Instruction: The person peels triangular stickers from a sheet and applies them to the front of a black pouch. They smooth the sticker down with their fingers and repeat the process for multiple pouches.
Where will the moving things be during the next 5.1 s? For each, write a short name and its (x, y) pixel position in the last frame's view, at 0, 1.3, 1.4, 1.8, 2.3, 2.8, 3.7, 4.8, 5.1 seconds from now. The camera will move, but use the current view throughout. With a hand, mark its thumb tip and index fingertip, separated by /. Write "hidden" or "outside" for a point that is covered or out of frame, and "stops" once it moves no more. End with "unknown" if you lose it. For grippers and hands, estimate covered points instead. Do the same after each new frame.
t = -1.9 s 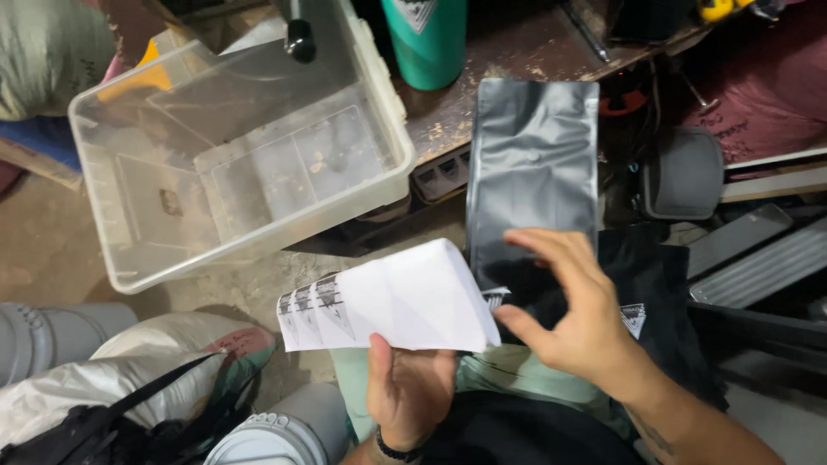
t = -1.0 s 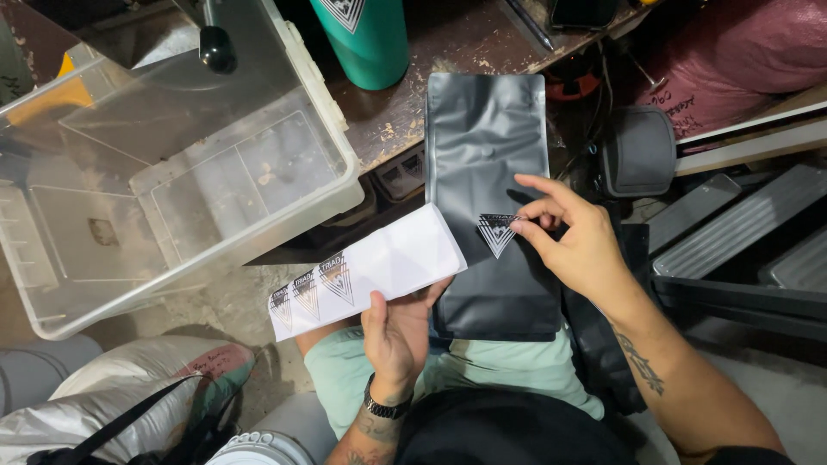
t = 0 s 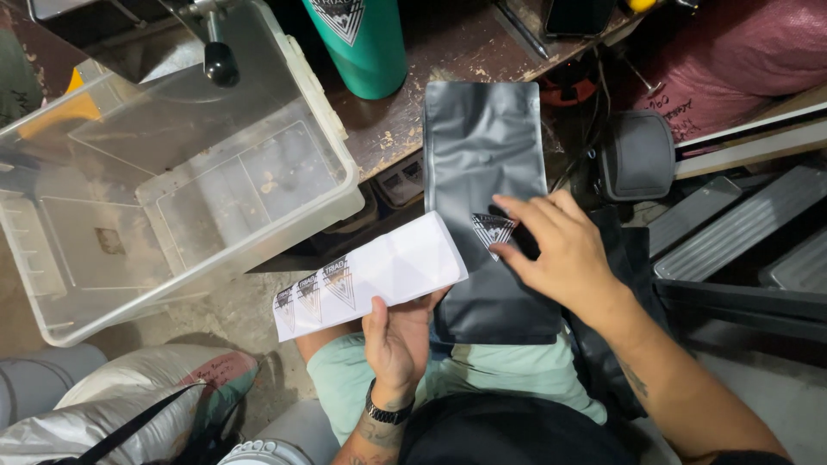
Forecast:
white sticker backing sheet: (371, 279) (393, 270) (404, 271) (415, 278) (379, 307) (404, 319) (392, 315) (413, 335) (394, 368)
black pouch: (488, 213) (489, 222) (490, 221) (497, 221) (636, 255) (616, 358) stops
triangular logo sticker: (492, 232) (490, 230) (490, 226) (499, 229) (656, 279) (651, 291) (625, 348) stops
triangular logo sticker: (340, 282) (366, 268) (382, 263) (397, 264) (381, 298) (438, 310) (446, 313) (444, 316) (435, 324)
triangular logo sticker: (309, 294) (328, 275) (342, 266) (352, 260) (322, 299) (373, 311) (384, 304) (385, 327) (386, 354)
triangular logo sticker: (284, 305) (298, 283) (308, 268) (311, 257) (262, 299) (298, 312) (314, 294) (305, 344) (308, 397)
left hand: (377, 299)/(391, 258) (401, 294)/(402, 240) (415, 293)/(422, 243) (434, 308)/(427, 246) (419, 337)/(432, 342) (464, 353)/(470, 340) (426, 355)/(427, 330) (452, 371)/(437, 351) (458, 374)/(438, 365)
right hand: (495, 248)/(496, 197) (506, 222)/(533, 163) (505, 222)/(536, 162) (529, 221)/(563, 156) (684, 238)/(680, 215) (538, 288)/(529, 245) (478, 307)/(459, 283) (456, 371)/(454, 352) (467, 383)/(459, 362)

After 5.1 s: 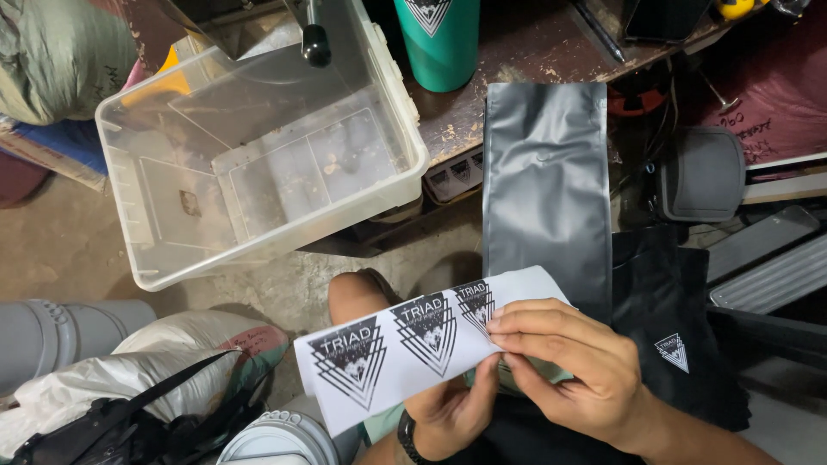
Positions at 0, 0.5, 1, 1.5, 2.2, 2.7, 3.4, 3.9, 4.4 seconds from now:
white sticker backing sheet: (433, 344) (433, 345) (434, 338) (433, 301) (409, 304) (369, 278) (455, 271) (465, 257) (464, 256)
black pouch: (548, 212) (548, 212) (548, 212) (548, 212) (548, 212) (548, 212) (548, 212) (521, 205) (519, 194)
triangular logo sticker: (476, 307) (478, 309) (487, 303) (522, 282) (452, 391) (555, 247) (542, 238) (552, 234) (536, 232)
triangular logo sticker: (425, 332) (432, 334) (437, 330) (433, 293) (438, 300) (448, 278) (461, 250) hidden hidden
triangular logo sticker: (350, 360) (357, 366) (361, 361) (370, 273) (376, 291) (410, 256) (452, 211) hidden hidden
left hand: (492, 360)/(474, 347) (494, 366)/(478, 355) (488, 367)/(474, 346) (441, 340)/(435, 311) (428, 345)/(407, 313) (380, 325)/(371, 323) (473, 282)/(478, 281) (499, 272)/(497, 279) (499, 274)/(499, 277)
right hand: (503, 365)/(498, 342) (514, 355)/(505, 343) (505, 353)/(504, 342) (561, 313)/(569, 305) (459, 386)/(459, 367) (571, 242)/(585, 177) (558, 232)/(559, 191) (571, 223)/(585, 191) (551, 227)/(554, 201)

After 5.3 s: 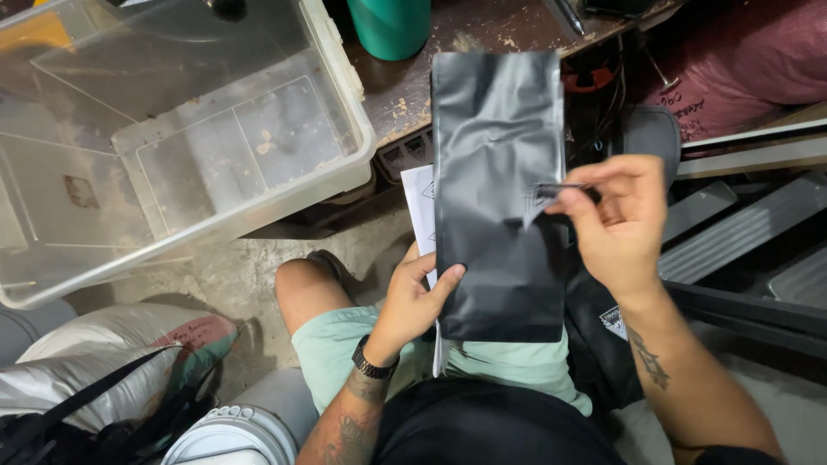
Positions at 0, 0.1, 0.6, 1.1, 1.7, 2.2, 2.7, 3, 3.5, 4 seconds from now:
white sticker backing sheet: (426, 243) (426, 241) (425, 243) (423, 243) (424, 243) (423, 245) (417, 235) (434, 230) (430, 209) (392, 245)
black pouch: (499, 198) (499, 197) (494, 197) (492, 197) (493, 195) (489, 197) (487, 209) (503, 212) (502, 216) (595, 208)
triangular logo sticker: (540, 203) (516, 212) (518, 208) (500, 220) (498, 217) (494, 213) (484, 216) (506, 218) (508, 218) (609, 243)
left hand: (463, 269)/(465, 269) (465, 269)/(466, 268) (462, 268)/(463, 271) (463, 268)/(462, 271) (462, 269)/(462, 274) (464, 273)/(462, 275) (466, 279)/(461, 286) (478, 283)/(469, 284) (477, 239)/(467, 258) (419, 260)/(408, 267)
right hand: (562, 187)/(593, 171) (539, 200)/(562, 179) (523, 227)/(547, 184) (510, 223)/(528, 184) (507, 222)/(525, 185) (492, 234)/(515, 172) (494, 181)/(529, 109) (505, 215)/(561, 150) (530, 205)/(555, 164) (646, 214)/(654, 201)

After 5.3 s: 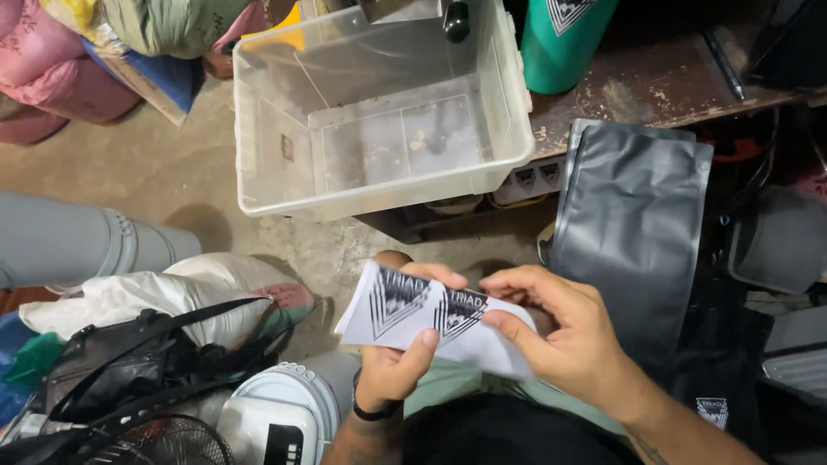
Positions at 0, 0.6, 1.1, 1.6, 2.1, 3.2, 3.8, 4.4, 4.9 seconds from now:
white sticker backing sheet: (437, 319) (450, 343) (467, 341) (456, 343) (389, 328) (522, 272) (520, 273) (530, 276) (529, 270)
triangular logo sticker: (459, 314) hidden hidden (460, 349) (595, 398) (627, 280) stops
triangular logo sticker: (394, 301) hidden hidden (402, 365) (327, 343) hidden hidden hidden hidden
left hand: (434, 339)/(426, 268) (453, 368)/(431, 355) (446, 386)/(429, 358) (436, 367)/(428, 334) (385, 333)/(355, 291) (562, 293)/(536, 272) (557, 295)/(535, 268) (558, 294)/(546, 275) (555, 292)/(544, 264)
right hand: (492, 321)/(488, 290) (494, 330)/(493, 317) (493, 337)/(505, 336) (484, 345)/(497, 328) (612, 384)/(626, 385) (626, 283)/(648, 254) (629, 280)/(647, 252) (584, 286)/(670, 208) (618, 275)/(695, 220)

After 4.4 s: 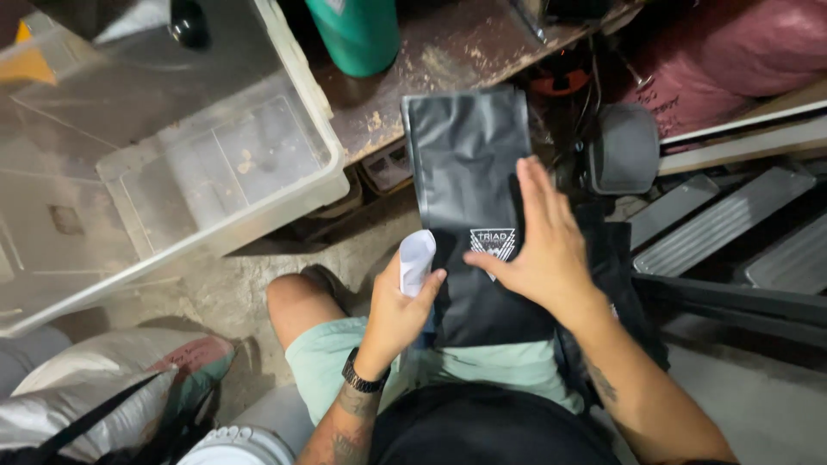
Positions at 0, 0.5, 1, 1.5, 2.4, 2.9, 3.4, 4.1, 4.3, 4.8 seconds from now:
white sticker backing sheet: (416, 264) (416, 255) (416, 253) (396, 258) (264, 399) (271, 410) (267, 415) (277, 411) (270, 420) (297, 371)
black pouch: (481, 220) (485, 218) (489, 226) (597, 227) (611, 319) stops
triangular logo sticker: (492, 248) (499, 241) (495, 249) (604, 255) (623, 338) stops
triangular logo sticker: hidden hidden hidden hidden (294, 372) hidden hidden (272, 425) (283, 416) (308, 449)
left hand: (446, 274)/(431, 257) (445, 272)/(429, 244) (447, 265)/(425, 232) (420, 267)/(416, 250) (263, 403)/(284, 332) (283, 408)/(306, 353) (306, 368)/(298, 374) (302, 394)/(294, 355) (268, 441)/(275, 352) outside/(236, 341)
right hand: (468, 259)/(521, 163) (495, 239)/(545, 169) (514, 231)/(557, 171) (645, 223)/(652, 197) (324, 372)/(312, 355) (327, 369)/(331, 363) (322, 378)/(319, 368) (331, 373)/(333, 370) (323, 390)/(326, 390) (351, 444)/(352, 450)

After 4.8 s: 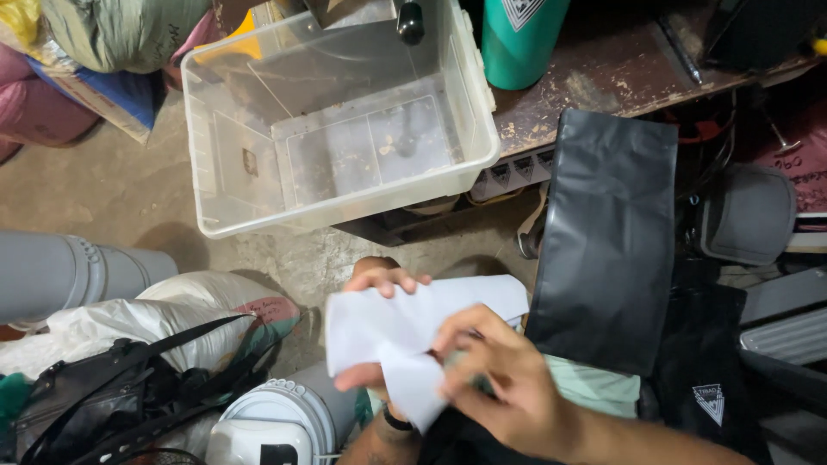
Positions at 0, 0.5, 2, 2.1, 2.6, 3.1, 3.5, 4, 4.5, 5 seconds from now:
white sticker backing sheet: (420, 316) (468, 295) (511, 264) (512, 263) (511, 263) (514, 282) (507, 289) (461, 308) (459, 326) (457, 272)
black pouch: (605, 242) (605, 242) (605, 242) (605, 242) (605, 242) (599, 252) (580, 254) (693, 346) (694, 379) (694, 379)
triangular logo sticker: (416, 385) (627, 278) (609, 261) (609, 261) (606, 261) (606, 271) (586, 281) (698, 373) (706, 406) (706, 406)
left hand: (346, 393)/(373, 280) (476, 307)/(483, 273) (549, 273)/(530, 271) (548, 274)/(530, 270) (545, 277)/(530, 271) (542, 300)/(534, 283) (533, 309)/(528, 289) (405, 256)/(454, 229) (406, 270)/(417, 242) (439, 301)/(465, 258)
right hand: (451, 393)/(456, 395) (634, 290)/(661, 233) (612, 266)/(620, 226) (611, 265)/(619, 226) (609, 264)/(617, 228) (577, 276)/(631, 199) (622, 272)/(660, 231) (726, 357)/(732, 328) (528, 359)/(524, 292) (475, 378)/(466, 317)

